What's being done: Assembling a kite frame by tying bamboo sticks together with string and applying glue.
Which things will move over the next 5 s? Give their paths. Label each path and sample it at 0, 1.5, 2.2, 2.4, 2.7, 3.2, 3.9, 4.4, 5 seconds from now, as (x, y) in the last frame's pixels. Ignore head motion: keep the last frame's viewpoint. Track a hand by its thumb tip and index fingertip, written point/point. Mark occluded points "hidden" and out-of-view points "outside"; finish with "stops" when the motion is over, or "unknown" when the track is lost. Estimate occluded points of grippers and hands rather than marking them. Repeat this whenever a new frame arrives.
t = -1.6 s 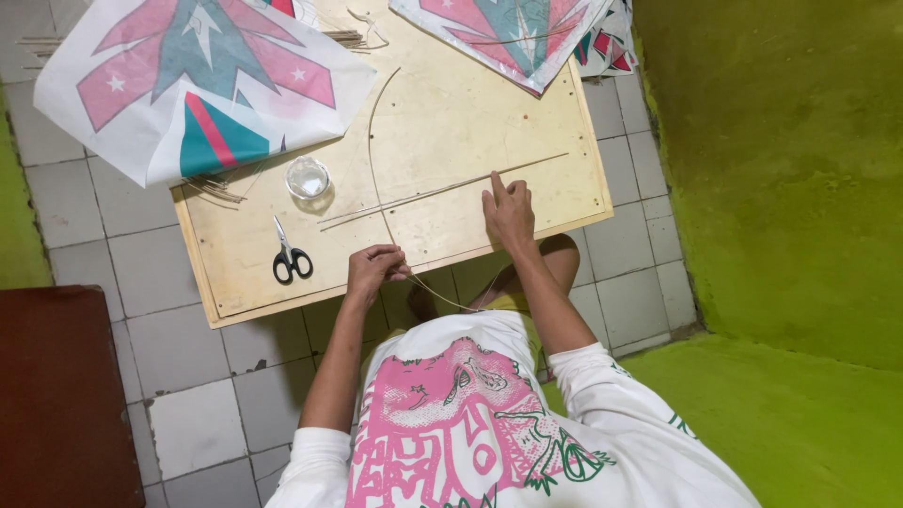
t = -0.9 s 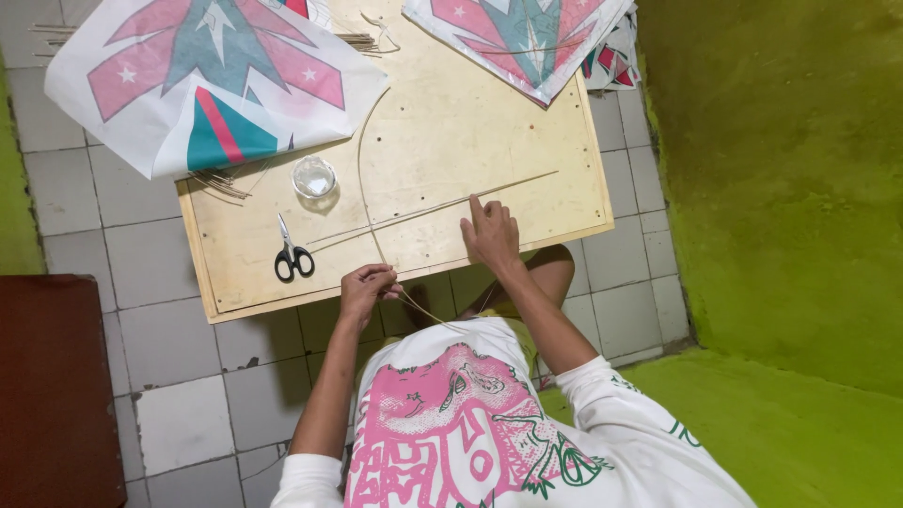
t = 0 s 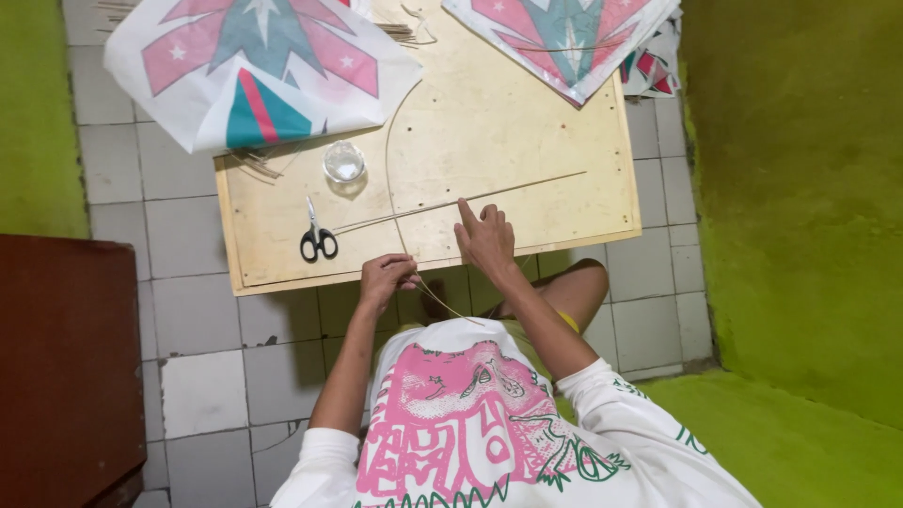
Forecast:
right hand: (456, 226)/(461, 203) (335, 198)/(342, 185) (327, 199)/(351, 190) (327, 200)/(350, 191) (330, 202)/(344, 188) (424, 203)/(427, 173) (521, 221)/(522, 187) (523, 220)/(525, 188) (525, 222)/(521, 195)

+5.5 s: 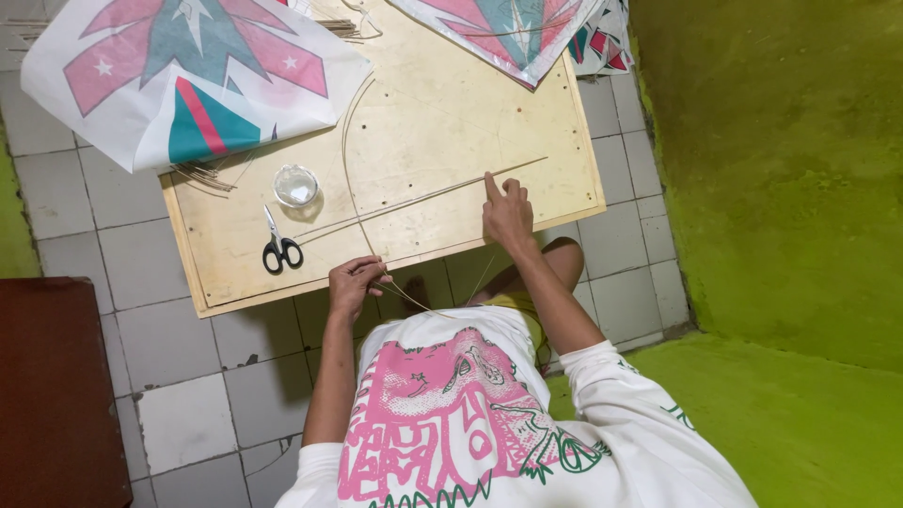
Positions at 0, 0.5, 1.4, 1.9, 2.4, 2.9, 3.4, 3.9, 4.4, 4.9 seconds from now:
right hand: (491, 204)/(486, 176) (488, 192)/(500, 173) (460, 210)/(468, 187) (473, 202)/(484, 184) (472, 201)/(480, 189) (478, 202)/(476, 183) (486, 203)/(487, 182) (510, 209)/(504, 173) stops

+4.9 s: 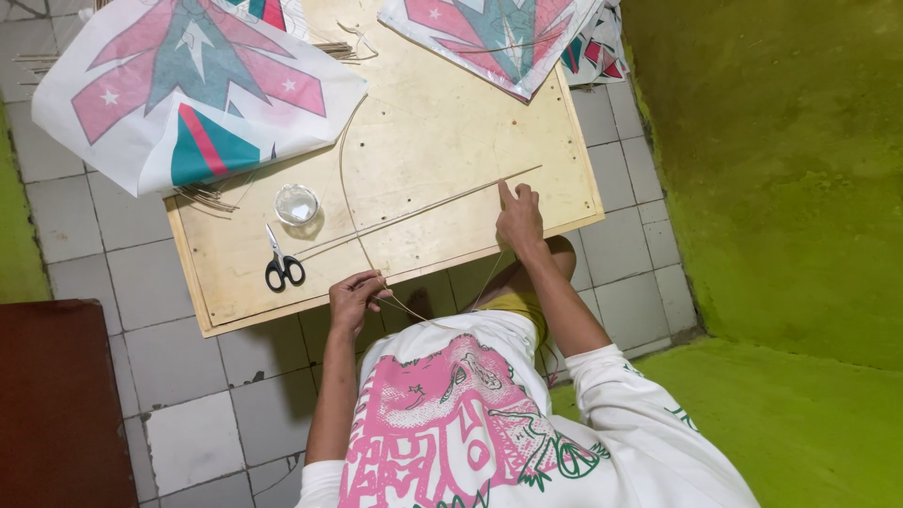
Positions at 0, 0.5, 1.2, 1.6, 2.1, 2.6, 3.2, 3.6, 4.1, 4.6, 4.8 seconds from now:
bamboo kite frame with string: (357, 233) (357, 236) (356, 234) (363, 240) (368, 238) (272, 221) (204, 326) (206, 344) (220, 265) (221, 248) (230, 247)
small clear glue cup: (296, 206) (296, 206) (296, 206) (296, 206) (296, 206) (296, 206) (296, 206) (288, 202) (481, 173) (494, 193) (494, 193)
left hand: (383, 280)/(378, 272) (383, 281)/(377, 272) (383, 281)/(378, 272) (391, 284)/(386, 276) (396, 293)/(391, 283) (284, 288)/(286, 278) (231, 378)/(228, 368) (238, 390)/(234, 380) (244, 318)/(242, 310) (247, 304)/(244, 294) (251, 303)/(250, 293)
right hand: (510, 217)/(500, 184) (508, 211)/(499, 180) (498, 218)/(490, 189) (512, 221)/(527, 189) (543, 229)/(561, 221) (505, 221)/(528, 205) (361, 182)/(343, 136) (307, 223)/(259, 166) (471, 195)/(491, 138) (482, 218)/(491, 187) (475, 217)/(490, 202)

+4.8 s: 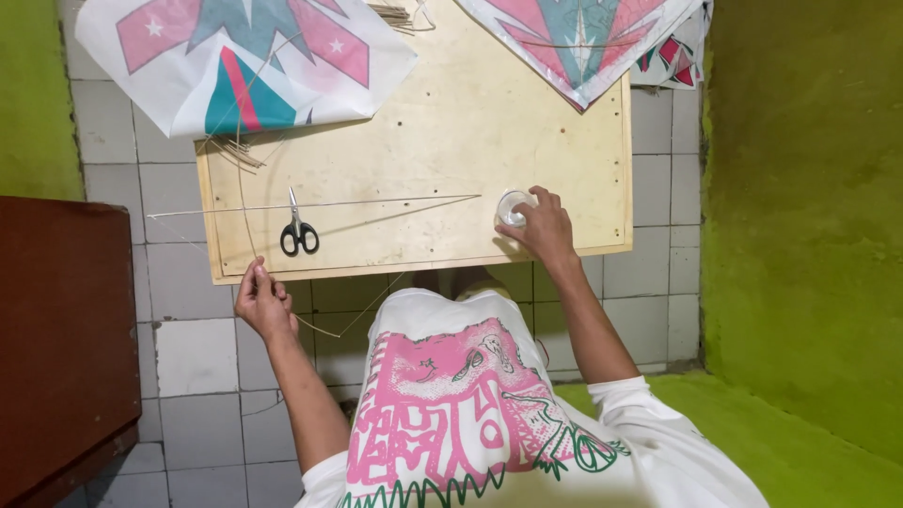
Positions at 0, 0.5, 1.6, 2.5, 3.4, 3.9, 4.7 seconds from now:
bamboo kite frame with string: (246, 209) (256, 210) (252, 220) stops
right hand: (497, 227)/(516, 213) (500, 222)/(519, 219) (418, 247)/(436, 209) (414, 241)/(432, 209) (416, 233)/(425, 205) (415, 239)/(434, 206) (405, 238)/(425, 209)

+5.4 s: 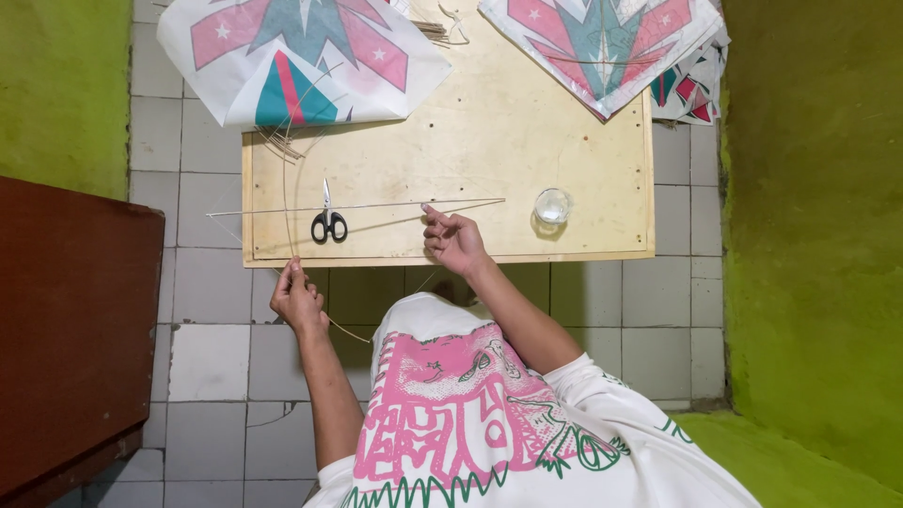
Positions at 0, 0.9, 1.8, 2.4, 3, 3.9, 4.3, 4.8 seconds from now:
bamboo kite frame with string: (285, 210) (288, 206) (282, 199) (302, 181) (305, 191) (292, 192) stops
left hand: (294, 267)/(294, 257) (293, 262)/(293, 254) (291, 254)/(291, 246) (302, 239)/(303, 231) (304, 248)/(306, 239) (293, 250)/(294, 242) stops
right hand: (440, 222)/(422, 206) (460, 240)/(463, 202) (463, 237)/(458, 205) (546, 230)/(557, 213) (538, 225)/(553, 215) (465, 239)/(481, 209) (461, 237)/(476, 210) (459, 238)/(470, 214)

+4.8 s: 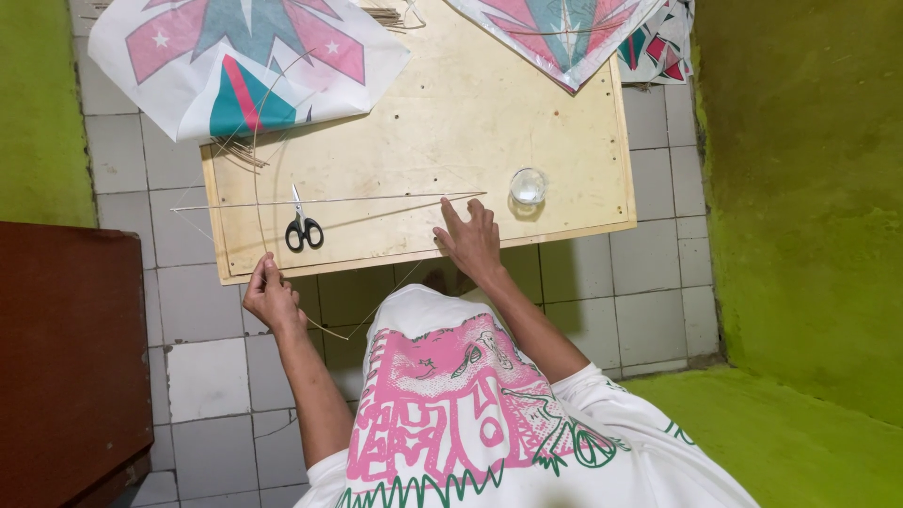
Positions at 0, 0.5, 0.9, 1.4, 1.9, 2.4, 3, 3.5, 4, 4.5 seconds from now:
right hand: (436, 229)/(445, 203) (427, 230)/(440, 197) (438, 227)/(464, 198) (440, 222)/(464, 194) (440, 224)/(463, 198) (439, 224)/(459, 200) (438, 222)/(457, 195) (446, 219)/(472, 196) (452, 214)/(482, 194) (421, 224)/(441, 196)

